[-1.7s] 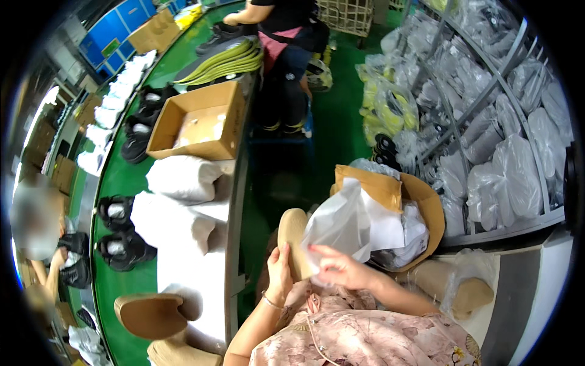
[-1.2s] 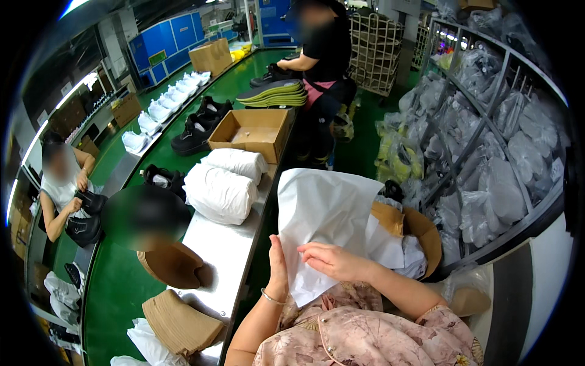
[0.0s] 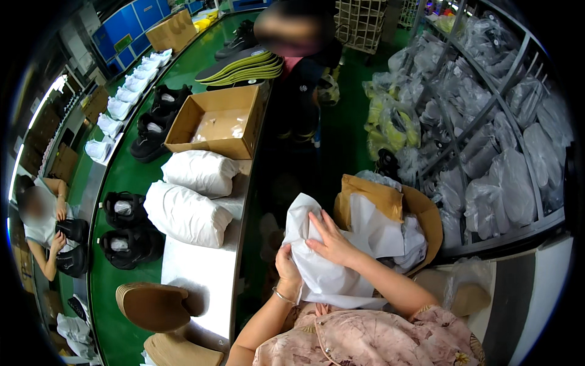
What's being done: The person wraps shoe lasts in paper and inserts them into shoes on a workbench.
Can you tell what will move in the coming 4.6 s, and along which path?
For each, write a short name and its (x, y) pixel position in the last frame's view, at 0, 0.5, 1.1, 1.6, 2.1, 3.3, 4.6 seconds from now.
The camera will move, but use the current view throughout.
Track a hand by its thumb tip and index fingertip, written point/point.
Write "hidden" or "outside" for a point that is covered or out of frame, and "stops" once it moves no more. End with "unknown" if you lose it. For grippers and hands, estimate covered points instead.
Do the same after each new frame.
tan cardboard shoe form: hidden hidden hidden (316, 184) (304, 181) hidden hidden
white tissue paper sheet: (322, 261) (322, 253) (339, 246) (322, 247) (311, 238) (325, 258) (309, 232)
left hand: (287, 245)/(297, 238) (291, 242)/(307, 233) (288, 227)/(281, 222) (297, 234)/(306, 227) (290, 238)/(304, 228) (308, 250)/(300, 242) (282, 227)/(301, 220)
right hand: (308, 243)/(314, 213) (314, 240)/(326, 205) (336, 236)/(345, 195) (335, 219)/(333, 200) (328, 217)/(325, 203) (321, 207)/(325, 209) (329, 211)/(316, 212)

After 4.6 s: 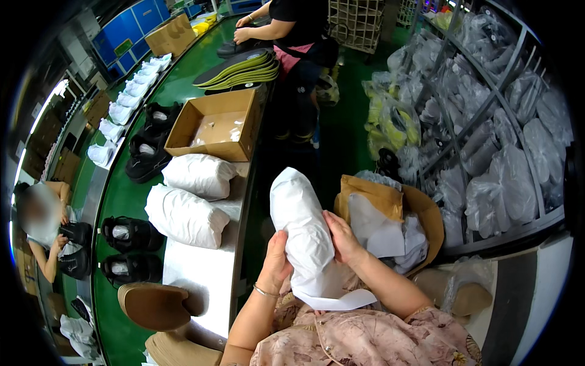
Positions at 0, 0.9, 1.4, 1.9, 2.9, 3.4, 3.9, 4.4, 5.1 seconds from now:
white tissue paper sheet: (306, 233) (313, 221) (314, 223) (321, 200) (317, 192) (314, 195) (305, 209) (297, 203) (295, 201)
left hand: (279, 229)/(299, 222) (296, 217)/(316, 211) (298, 201)/(316, 203) (281, 196)/(295, 190) (272, 207)/(289, 194) (277, 211)/(296, 201) (269, 212)/(286, 199) (286, 204)/(300, 194) (271, 201)/(303, 187)
right hand: (326, 213)/(313, 214) (341, 181)/(329, 186) (362, 238)/(357, 238) (325, 241)/(340, 220) (325, 214)/(324, 211) (311, 216)/(311, 212) (331, 231)/(325, 228) (330, 223)/(333, 221) (315, 212)/(301, 204)

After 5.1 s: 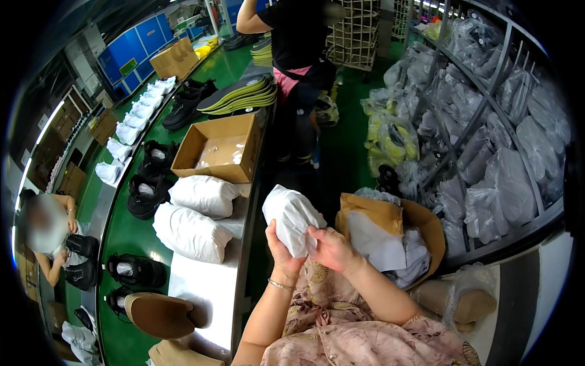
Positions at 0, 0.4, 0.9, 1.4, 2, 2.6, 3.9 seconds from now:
white tissue paper sheet: (292, 219) (296, 215) (285, 204) (289, 197) (264, 199) (276, 197) (196, 214)
left hand: (270, 219)/(300, 205) (274, 220)/(307, 207) (277, 224)/(303, 211) (279, 230)/(305, 211) (282, 229)/(283, 206) (232, 246)/(205, 223) (151, 217)/(169, 212)
right hand: (312, 228)/(298, 221) (307, 235)/(310, 214) (321, 261)/(311, 242) (341, 252)/(325, 220) (325, 251)/(346, 193) (309, 244)/(341, 206) (209, 237)/(220, 192)

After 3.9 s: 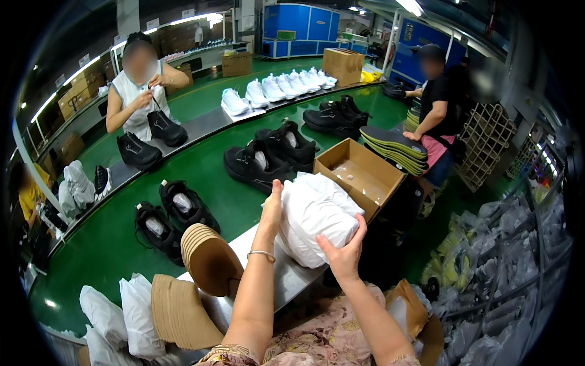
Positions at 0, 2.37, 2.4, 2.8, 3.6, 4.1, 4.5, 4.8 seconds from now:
white tissue paper sheet: (320, 212) (314, 225) stops
tan cardboard shoe form: hidden (351, 306) (353, 308) (380, 318) (355, 311) (354, 308) (364, 311) (366, 300)
white tissue paper sheet: hidden hidden hidden hidden (394, 335) (394, 338) (402, 328) (396, 323)
left hand: (276, 179)/(282, 186) (221, 223)/(207, 215) (217, 222)/(203, 214) (194, 207)/(178, 208) (348, 285)/(355, 291) (347, 284)/(353, 290) (362, 297)/(363, 298) (360, 297)/(363, 301)
right hand: (320, 239)/(358, 215) (383, 263)/(374, 268) (386, 263)/(377, 268) (404, 281)/(399, 283) (390, 313)/(387, 315) (380, 320)/(382, 323) (389, 324)/(389, 322) (354, 345)/(359, 341)

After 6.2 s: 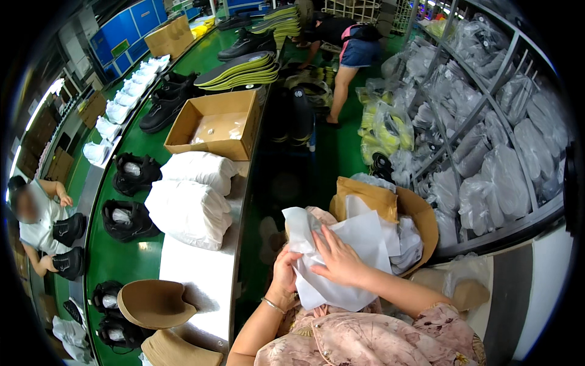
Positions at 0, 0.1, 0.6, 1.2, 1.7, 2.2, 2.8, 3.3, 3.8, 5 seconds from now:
white tissue paper sheet: (336, 256) (337, 256) (338, 266) (332, 266) (319, 263) (319, 245) (311, 236) (307, 223) (320, 217) (315, 218)
left hand: (299, 255)/(303, 240) (298, 254)/(303, 238) (290, 244)/(303, 242) (296, 249)/(297, 250) (285, 258)/(277, 251) (307, 242)/(302, 231) (280, 251)/(313, 222) (266, 229)/(300, 203) (292, 223)/(304, 212) (299, 225)/(329, 213)
right hand: (314, 266)/(316, 233) (314, 259)/(315, 229) (311, 257)/(317, 219) (316, 254)/(321, 218) (308, 267)/(316, 228) (323, 231)/(325, 208) (340, 208)/(324, 207) (342, 203)/(330, 197) (349, 204)/(337, 206) (342, 201)/(330, 202)

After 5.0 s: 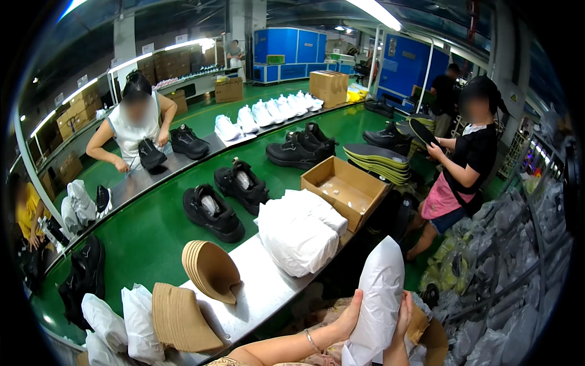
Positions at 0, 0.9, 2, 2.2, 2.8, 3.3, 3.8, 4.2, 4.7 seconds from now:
white tissue paper sheet: (378, 297) (389, 287) (390, 280) (399, 277) (393, 264) (379, 264) (372, 260) (378, 261) (386, 270)
left hand: (369, 294)/(386, 301) (381, 276)/(394, 285) (384, 264)/(394, 275) (401, 272)/(403, 276) (397, 279)/(402, 272) (366, 263)/(387, 260) (365, 267)/(388, 266) (365, 264)/(386, 260) (385, 301)/(392, 276)
right hand: (404, 296)/(395, 293) (407, 323)/(402, 306) (403, 328)/(402, 323) (403, 351)/(410, 333) (398, 306)/(411, 287) (407, 311)/(411, 296) (392, 301)/(409, 288) (428, 293)/(413, 276) (419, 295)/(406, 287)

